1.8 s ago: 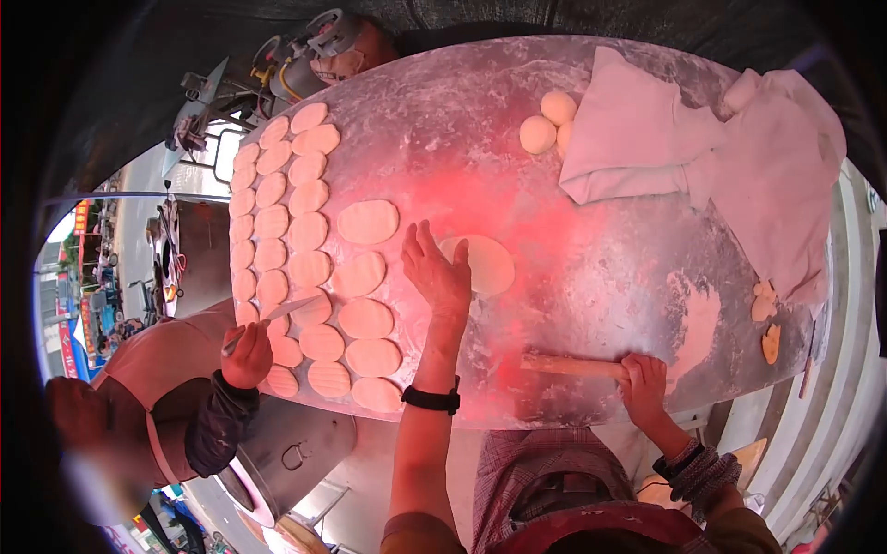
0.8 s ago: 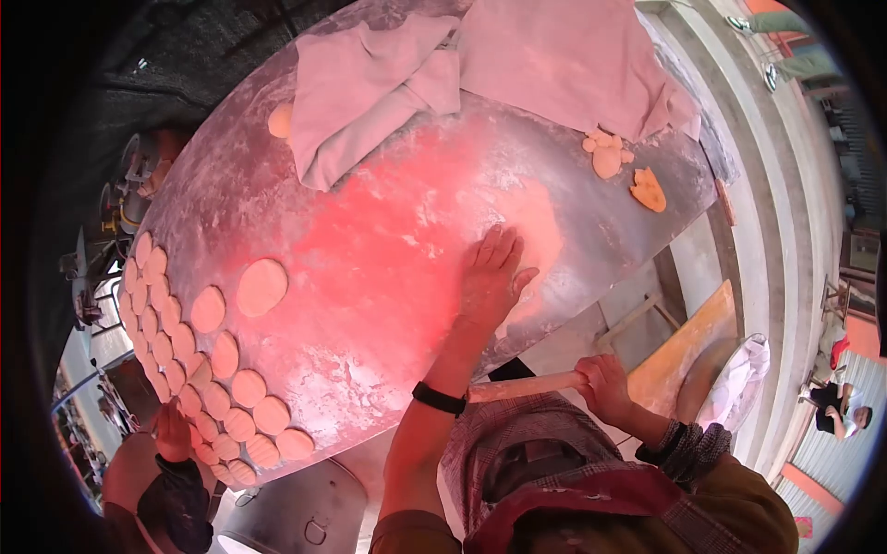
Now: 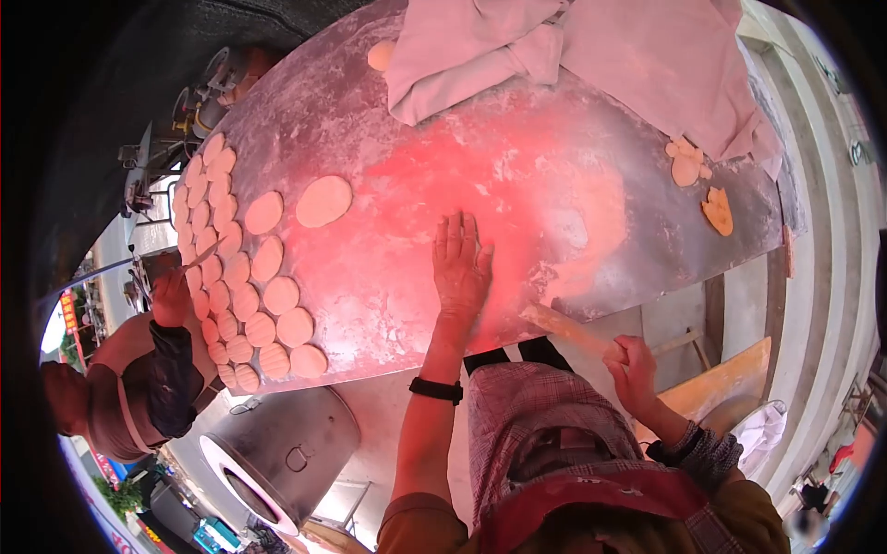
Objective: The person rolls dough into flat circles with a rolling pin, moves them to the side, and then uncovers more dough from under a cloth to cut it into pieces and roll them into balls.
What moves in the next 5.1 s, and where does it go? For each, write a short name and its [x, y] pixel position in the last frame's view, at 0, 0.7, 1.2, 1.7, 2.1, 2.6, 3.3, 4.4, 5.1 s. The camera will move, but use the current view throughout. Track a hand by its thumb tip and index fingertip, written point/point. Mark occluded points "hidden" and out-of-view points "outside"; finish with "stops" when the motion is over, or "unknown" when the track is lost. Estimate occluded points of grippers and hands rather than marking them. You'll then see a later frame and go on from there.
wooden rolling pin: [579, 337] [489, 280] [482, 264] [410, 221] [412, 239] [457, 305] [422, 85] [600, 31] [681, 238]
pale cloth: [575, 48] [575, 48] [575, 48] [575, 48] [575, 48] [575, 48] [567, 34] [622, 33] [629, 57]
piece of dough: [460, 247] [466, 265] [426, 253] [407, 248] [414, 264] [422, 275] [358, 267] stops
piece of dough: hidden hidden hidden hidden hidden hidden hidden [366, 82] [565, 177]
left hand: [490, 246]/[468, 215] [461, 310]/[430, 274] [421, 278]/[412, 270] [366, 205]/[332, 193] [382, 239]/[349, 222] [403, 251]/[383, 248] [354, 115]/[344, 103] [372, 78]/[355, 63] [590, 184]/[589, 160]
right hand: [610, 361]/[619, 343] [521, 309]/[510, 270] [534, 273]/[520, 249] [410, 204]/[403, 163] [427, 232]/[411, 195] [475, 312]/[460, 289] [440, 104]/[440, 76] [587, 41]/[588, 33] [661, 262]/[663, 244]

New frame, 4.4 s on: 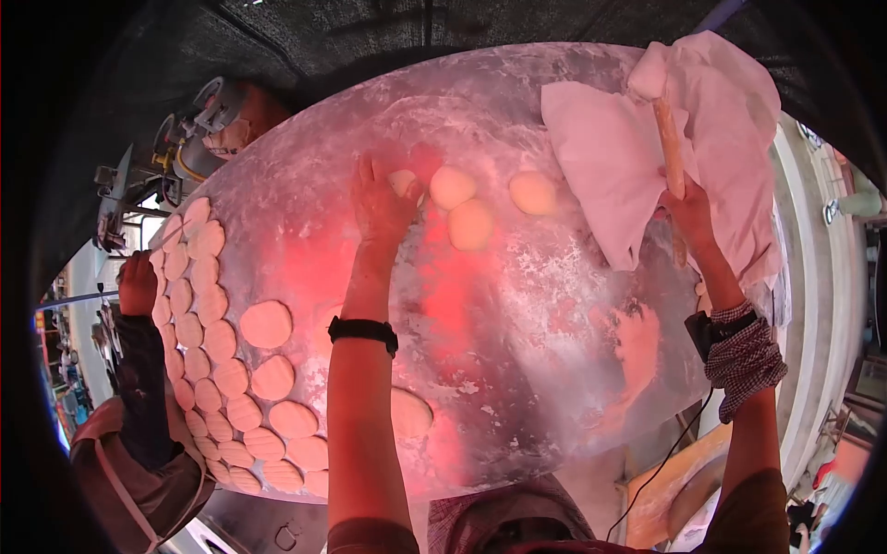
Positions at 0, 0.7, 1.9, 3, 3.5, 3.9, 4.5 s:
wooden rolling pin: [674, 177] [707, 384] [580, 390] [563, 421] [538, 423] [555, 452] [524, 407]
pale cloth: [665, 152] [670, 181] stops
piece of dough: [403, 186] [602, 325] [526, 387] [520, 401] [530, 411] [535, 417] [515, 424]
left hand: [411, 182]/[391, 156] [639, 338]/[641, 316] [555, 389]/[524, 359] [506, 434]/[493, 423] [519, 429]/[494, 397] [537, 414]/[521, 393] [501, 392]/[465, 365]
right hand: [661, 189]/[659, 175] [691, 407]/[692, 388] [593, 416]/[595, 388] [584, 435]/[582, 416] [549, 430]/[558, 394] [579, 456]/[573, 440] [551, 395]/[547, 364]

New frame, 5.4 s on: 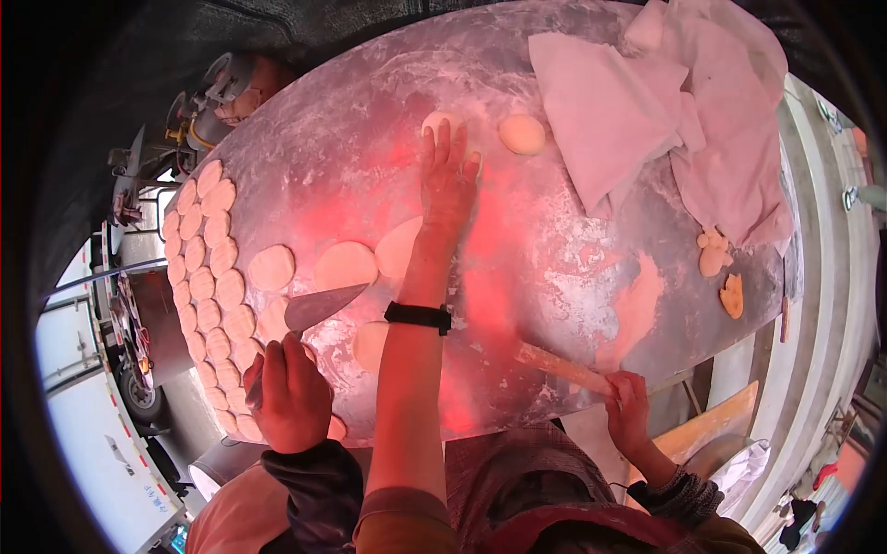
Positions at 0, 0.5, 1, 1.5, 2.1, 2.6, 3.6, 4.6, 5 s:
wooden rolling pin: [575, 373] [622, 393] [654, 410] [654, 401] [550, 373] [540, 384] [529, 366] [522, 350] [573, 386]
piece of dough: [452, 155] [557, 307] [571, 330] [529, 352] [537, 354] [532, 359] [516, 363] [513, 373] [510, 347]
left hand: [477, 164]/[458, 136] [571, 303]/[575, 279] [583, 329]/[585, 307] [513, 338]/[509, 315] [487, 354]/[451, 324] [518, 377]/[492, 346] [513, 367]/[483, 336] [492, 355]/[466, 328] [506, 331]/[493, 312]
right hand: [609, 396]/[610, 380] [636, 426]/[643, 408] [660, 444]/[671, 428] [657, 438]/[668, 420] [598, 387]/[595, 366] [564, 395]/[568, 364] [547, 369]/[552, 331] [536, 353]/[537, 319] [612, 386]/[613, 374]

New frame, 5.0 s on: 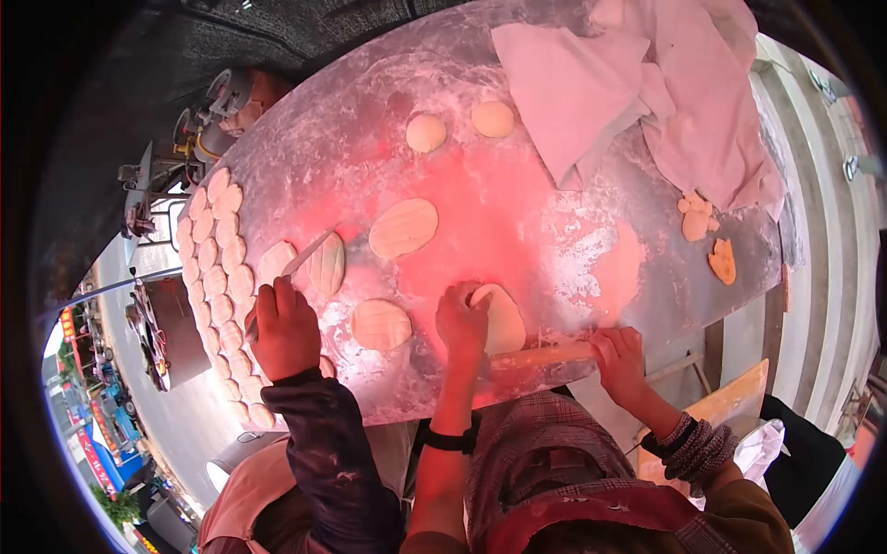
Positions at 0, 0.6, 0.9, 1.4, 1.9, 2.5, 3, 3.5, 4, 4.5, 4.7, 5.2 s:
wooden rolling pin: [557, 353] [605, 362] [645, 354] [645, 357] [603, 346] [516, 319] [567, 336] [466, 292] [498, 358] [535, 353] [512, 345] [478, 332]
piece of dough: [496, 319] [456, 227] stops
piece of dough: [425, 133] [526, 213] [590, 285] [557, 319] [513, 313] [507, 321] [479, 315] [469, 313] [482, 336] [466, 334] [473, 332] [475, 328]
left hand: [489, 302]/[477, 285] [537, 217]/[533, 186] [611, 300]/[611, 263] [570, 320]/[570, 297] [411, 262]/[396, 244] [419, 244]/[424, 241] [477, 330]/[459, 326] [426, 264]/[387, 247] [472, 348]/[437, 326] [448, 331]/[441, 327] [457, 367]/[454, 363] [459, 313]/[426, 287]
right hand: [597, 353]/[596, 340] [626, 385]/[633, 369] [654, 389]/[664, 375] [656, 393]/[664, 378] [629, 376]/[634, 356] [540, 303]/[535, 264] [592, 343]/[586, 324] [475, 283]/[463, 248] [519, 343]/[508, 317] [566, 361]/[562, 341] [545, 362]/[539, 340] [495, 326]/[482, 293]

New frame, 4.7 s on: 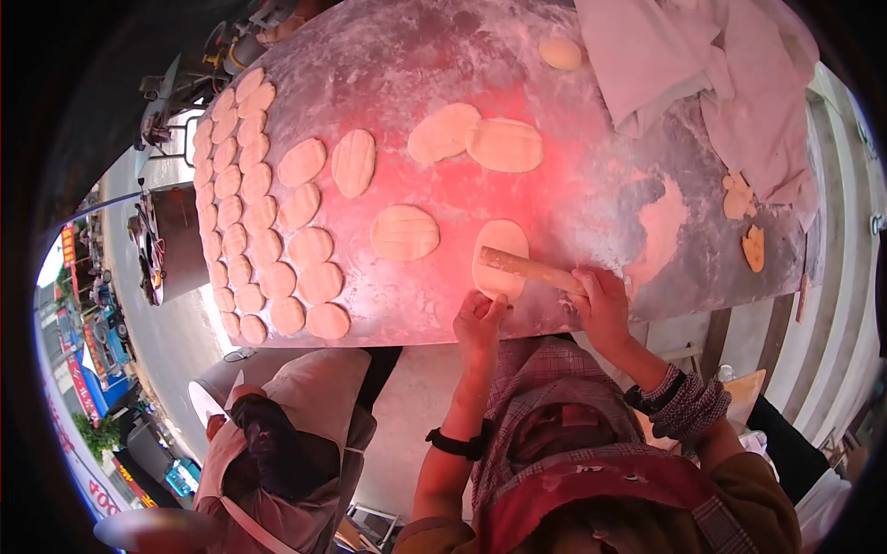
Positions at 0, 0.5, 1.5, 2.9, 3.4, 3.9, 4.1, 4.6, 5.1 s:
wooden rolling pin: [546, 274] [510, 254] [526, 278] [542, 284] [541, 282] [537, 279] [535, 278] [528, 270] [523, 257]
piece of dough: [405, 233] [405, 233] [356, 168] [296, 87] [292, 93] stops
piece of dough: [443, 133] [443, 133] [443, 133] [443, 133] [447, 129] [393, 97] [316, 43] [297, 48] [293, 60]
piece of dough: [500, 260] [508, 253] [405, 234] stops
left hand: [482, 290]/[478, 287] [497, 231]/[467, 196] [372, 144]/[343, 125] [298, 89]/[286, 81] [425, 124]/[404, 94] [383, 78]/[384, 74] [308, 39]/[311, 35] [307, 41]/[298, 35] [304, 57]/[282, 60]
right hand: [577, 299]/[576, 274] [532, 251]/[527, 211] [558, 257]/[547, 249] [569, 264]/[561, 257] [565, 263]/[558, 254] [565, 261]/[555, 250] [562, 259]/[554, 250] [560, 254]/[552, 242] [555, 249]/[546, 229]

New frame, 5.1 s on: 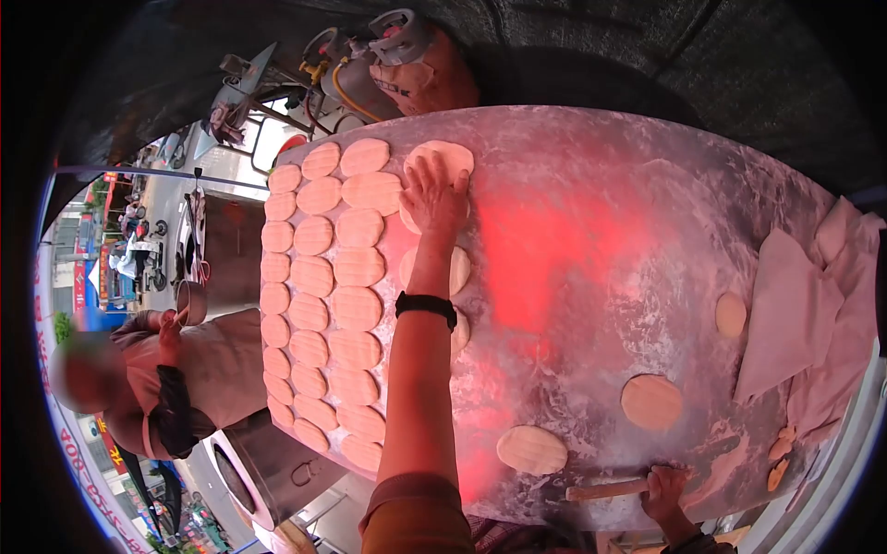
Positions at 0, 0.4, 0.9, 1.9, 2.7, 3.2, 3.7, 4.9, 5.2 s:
wooden rolling pin: [622, 488] [623, 488] [625, 487] [640, 440] [640, 440] [645, 413] [662, 433] [664, 433] [689, 422]
piece of dough: [651, 402] [651, 402] [652, 402] [609, 349] [436, 132] stops
piece of dough: [532, 450] [532, 450] [532, 450] [532, 450] [532, 450] [532, 450] [533, 448] [472, 503] [472, 503]
left hand: [459, 173]/[424, 157] [463, 181]/[439, 156] [642, 394]/[630, 363] [542, 365]/[535, 337] [531, 376]/[524, 341] [534, 371]/[526, 339] [515, 446]/[497, 436] [554, 417]/[522, 394] [699, 306]/[685, 269]
right hand: [649, 485]/[651, 477] [651, 483]/[652, 476] [651, 485]/[652, 477] [616, 339]/[607, 314] [470, 132]/[474, 114] [670, 411]/[680, 386] [681, 421]/[691, 408] stops

